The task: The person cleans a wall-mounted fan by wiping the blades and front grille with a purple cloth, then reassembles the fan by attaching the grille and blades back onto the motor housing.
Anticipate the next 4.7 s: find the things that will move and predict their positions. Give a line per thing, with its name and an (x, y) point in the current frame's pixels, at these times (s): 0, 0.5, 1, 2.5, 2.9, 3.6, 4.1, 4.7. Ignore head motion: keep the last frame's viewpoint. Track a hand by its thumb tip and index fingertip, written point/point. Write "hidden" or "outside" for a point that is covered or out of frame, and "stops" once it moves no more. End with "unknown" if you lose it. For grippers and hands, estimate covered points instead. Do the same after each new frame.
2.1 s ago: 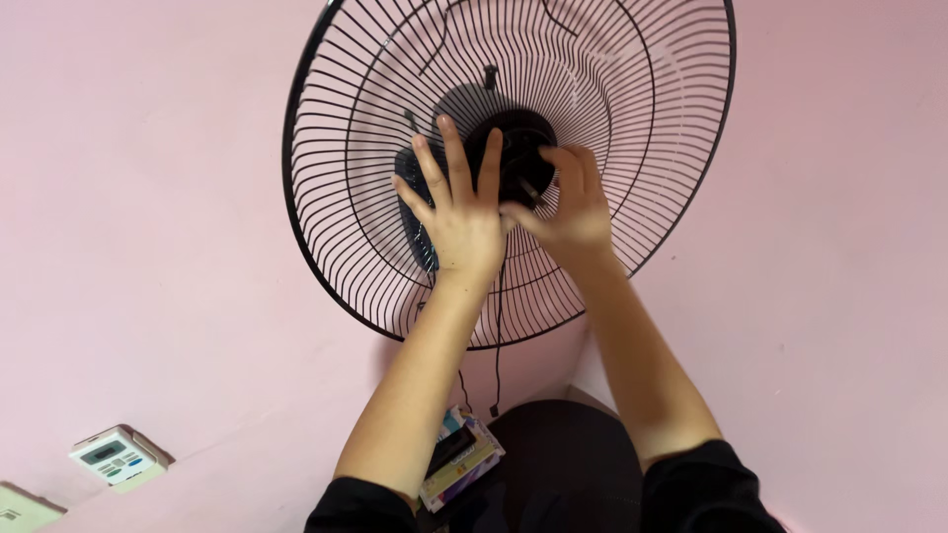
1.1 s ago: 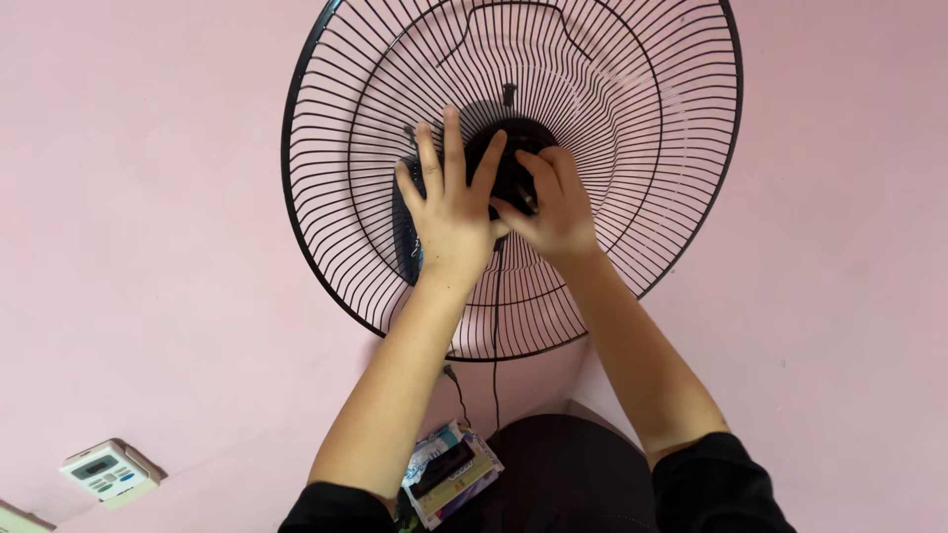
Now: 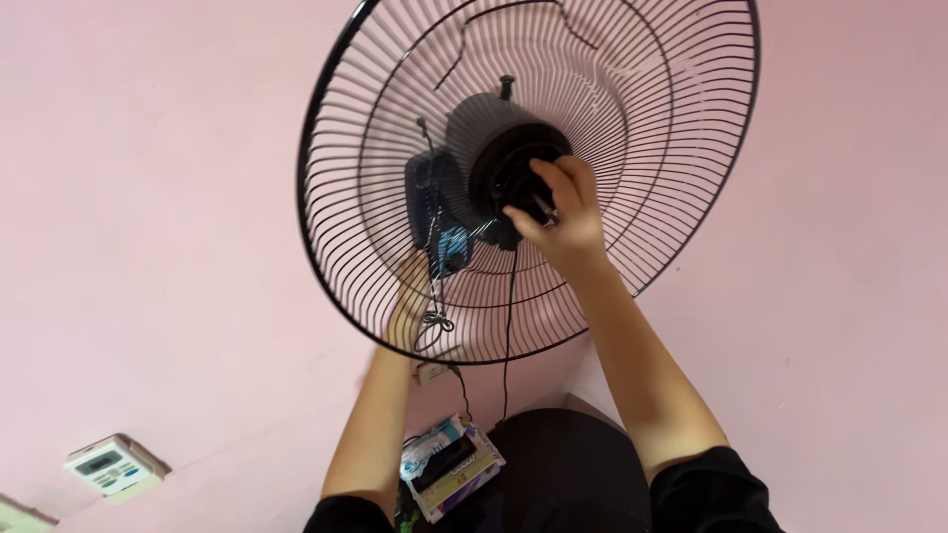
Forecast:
left hand: (391, 270)/(418, 257) (332, 343)/(353, 289) (411, 338)/(373, 293) (386, 320)/(355, 292) (381, 320)/(350, 292) (385, 321)/(353, 294) (388, 322)/(358, 295) (527, 252)/(482, 192)
right hand: (508, 215)/(536, 164) (515, 216)/(541, 160) (515, 221)/(571, 177) (504, 208)/(534, 175) (509, 236)/(532, 174) (511, 222)/(542, 169) (501, 225)/(560, 171) (536, 216)/(523, 171)

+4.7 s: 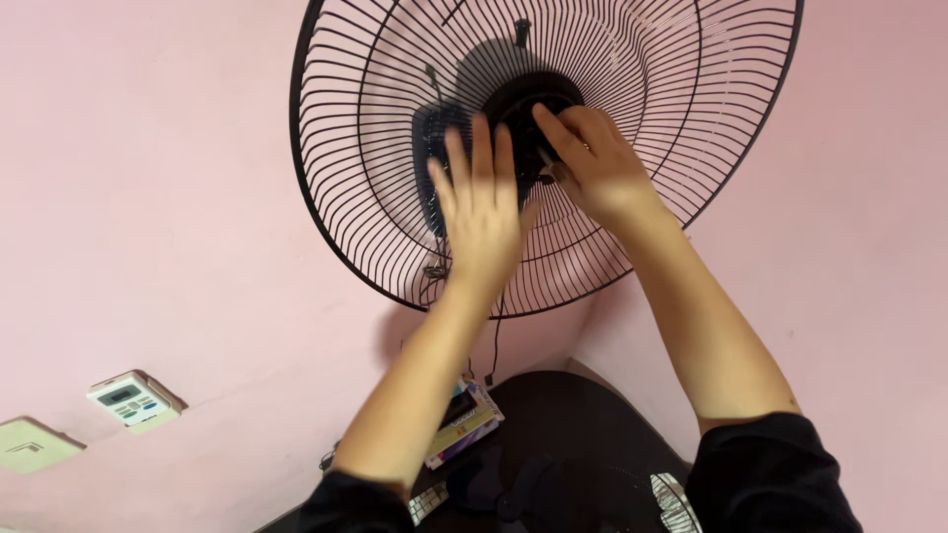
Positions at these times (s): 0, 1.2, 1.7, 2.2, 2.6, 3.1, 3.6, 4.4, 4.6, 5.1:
black wire rear fan grille: (541, 104) (536, 98) (533, 93) (545, 97) (539, 96) (542, 100) (546, 94) (554, 97) stops
left hand: (539, 202)/(497, 135) (540, 180)/(515, 108) (544, 182)/(509, 104) (554, 176)/(505, 112) (513, 160)/(505, 112) (553, 183)/(506, 114) (549, 179)/(513, 112) (555, 174)/(512, 118) (560, 184)/(508, 117) (564, 188)/(513, 118)
right hand: (551, 164)/(540, 113) (535, 180)/(551, 120) (552, 182)/(548, 121) (539, 183)/(542, 120) (512, 158)/(565, 131) (562, 182)/(558, 117) (515, 159)/(559, 124) (535, 179)/(562, 119) (570, 177)/(556, 114) (570, 175)/(550, 121)

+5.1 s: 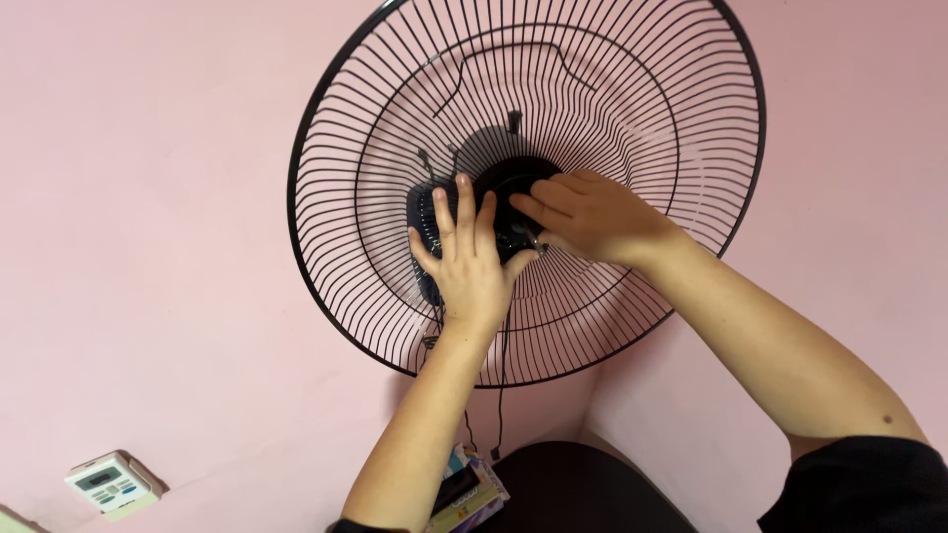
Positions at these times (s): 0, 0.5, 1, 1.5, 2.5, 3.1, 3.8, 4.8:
left hand: (539, 255)/(486, 197) (533, 254)/(484, 193) (518, 252)/(481, 197) (499, 240)/(488, 195) (546, 258)/(477, 217) (520, 258)/(480, 216) (554, 254)/(476, 216) (520, 252)/(474, 221)
right hand: (542, 244)/(518, 198) (531, 247)/(520, 199) (523, 242)/(528, 200) (507, 242)/(535, 213) (507, 244)/(527, 198) (501, 235)/(542, 207) (543, 249)/(519, 197) (496, 226)/(533, 198)

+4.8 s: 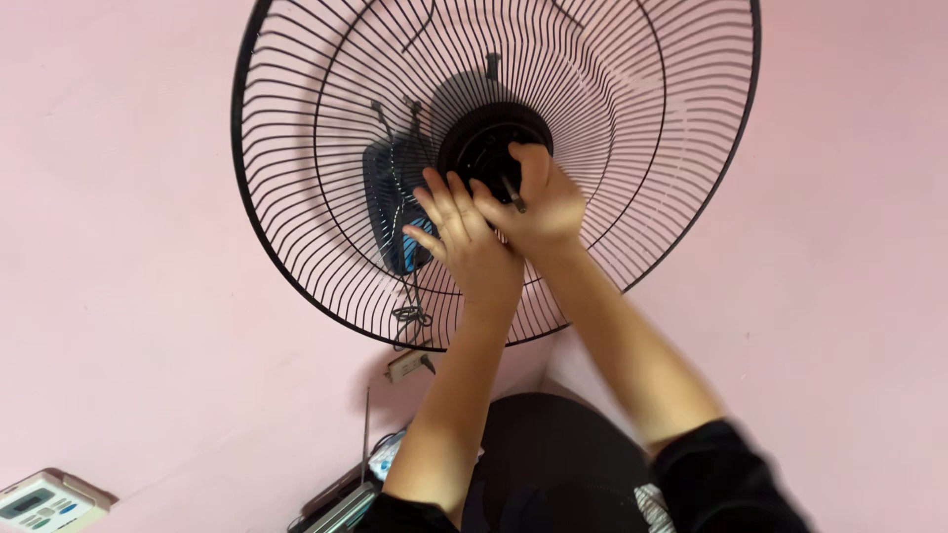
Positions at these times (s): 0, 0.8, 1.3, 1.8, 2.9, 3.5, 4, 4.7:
black wire rear fan grille: (496, 127) (502, 131) (504, 126) (511, 128) (517, 127) (512, 128) (508, 127) (473, 143)
black plastic grille lock nut: (498, 163) (502, 169) (503, 167) (509, 168) (509, 163) (512, 163) (520, 167) (494, 192)
left hand: (500, 210)/(451, 178) (537, 217)/(452, 178) (540, 219)/(455, 178) (533, 219)/(461, 176) (544, 215)/(464, 174) (525, 218)/(468, 176) (511, 210)/(471, 175) (318, 306)/(230, 304)
right hand: (477, 183)/(516, 150) (527, 208)/(493, 158) (522, 206)/(493, 159) (505, 201)/(511, 150) (529, 208)/(509, 152) (498, 198)/(512, 148) (488, 186)/(528, 149) (611, 292)/(666, 275)

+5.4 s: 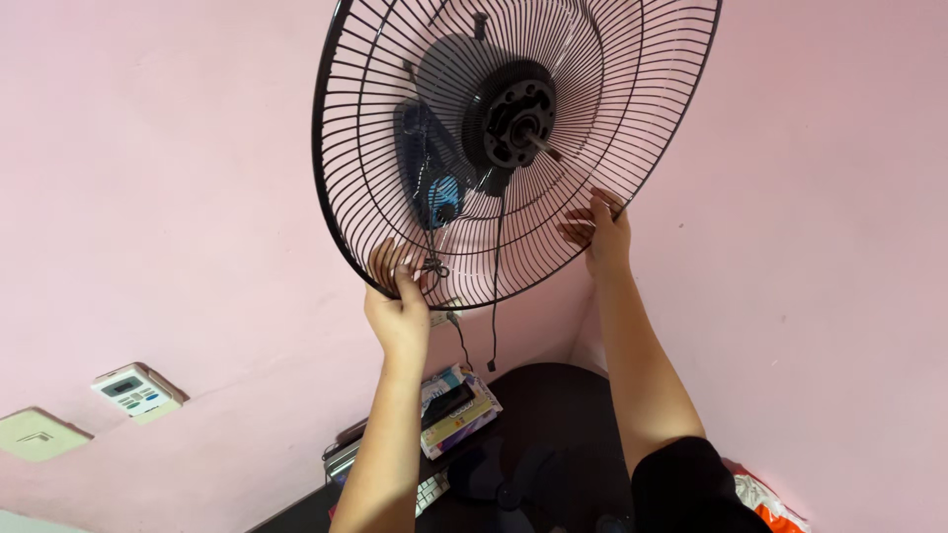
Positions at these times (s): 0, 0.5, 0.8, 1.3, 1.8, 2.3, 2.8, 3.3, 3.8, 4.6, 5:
black wire rear fan grille: (512, 101) (497, 98) (505, 104) (511, 102) (512, 104) (517, 103) (521, 101) (447, 307) stops
left hand: (400, 269)/(395, 249) (393, 258)/(364, 235) (382, 286)/(325, 282) (518, 190)/(515, 153) (520, 196)/(525, 161) (515, 201)/(530, 161) (520, 200)/(532, 157) (517, 194)/(527, 155) (627, 379)/(641, 347) (553, 523)/(557, 493) (515, 510)/(507, 487)
right hand: (597, 199)/(593, 192) (625, 197)/(668, 187) (551, 175)/(564, 133) (534, 153)/(519, 108) (538, 129)/(502, 115) (537, 126)/(495, 117) (543, 131)/(504, 116) (557, 166)/(543, 127) (645, 380)/(652, 360) outside outside

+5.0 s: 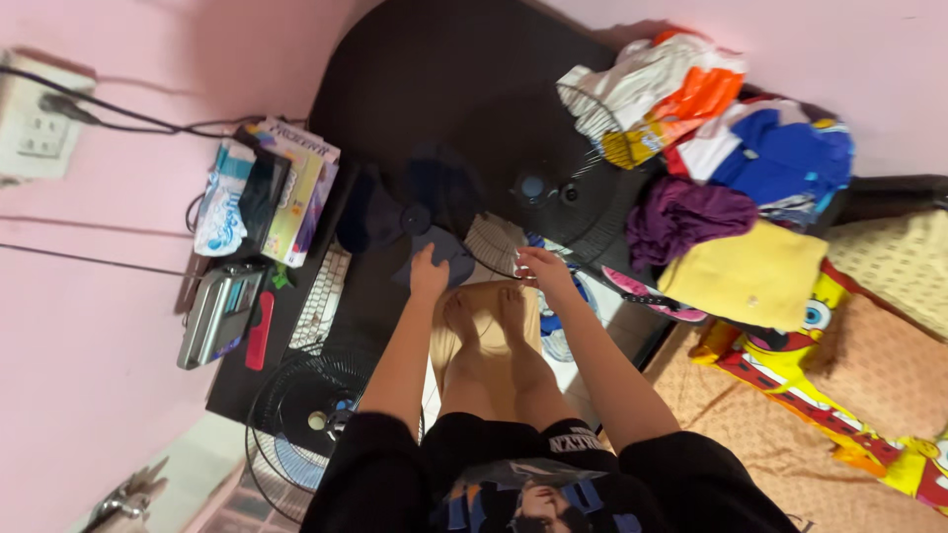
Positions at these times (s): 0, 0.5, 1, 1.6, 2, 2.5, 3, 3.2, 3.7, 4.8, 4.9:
dark blue three-blade fan propeller: (415, 221) (419, 223) (424, 230) (413, 240) (417, 264) (421, 293) (450, 250) (477, 256) (615, 309) (609, 340) (592, 321)
left hand: (449, 254)/(430, 233) (437, 254)/(402, 242) (435, 261)/(418, 260) (416, 266)/(405, 267) (411, 285)/(406, 293) (418, 305)/(406, 308) (440, 334)/(419, 288) (465, 337)/(432, 277) (556, 385)/(524, 332) (587, 478)/(591, 459) (574, 473)/(590, 466)
right hand: (522, 256)/(517, 249) (514, 256)/(511, 250) (505, 255)/(501, 251) (487, 258)/(484, 252) (488, 258)/(484, 251) (488, 258)/(485, 251) (576, 229)/(581, 206) (608, 265)/(632, 243) (560, 346)/(707, 313) (681, 278)/(612, 277) (647, 250)/(602, 253)

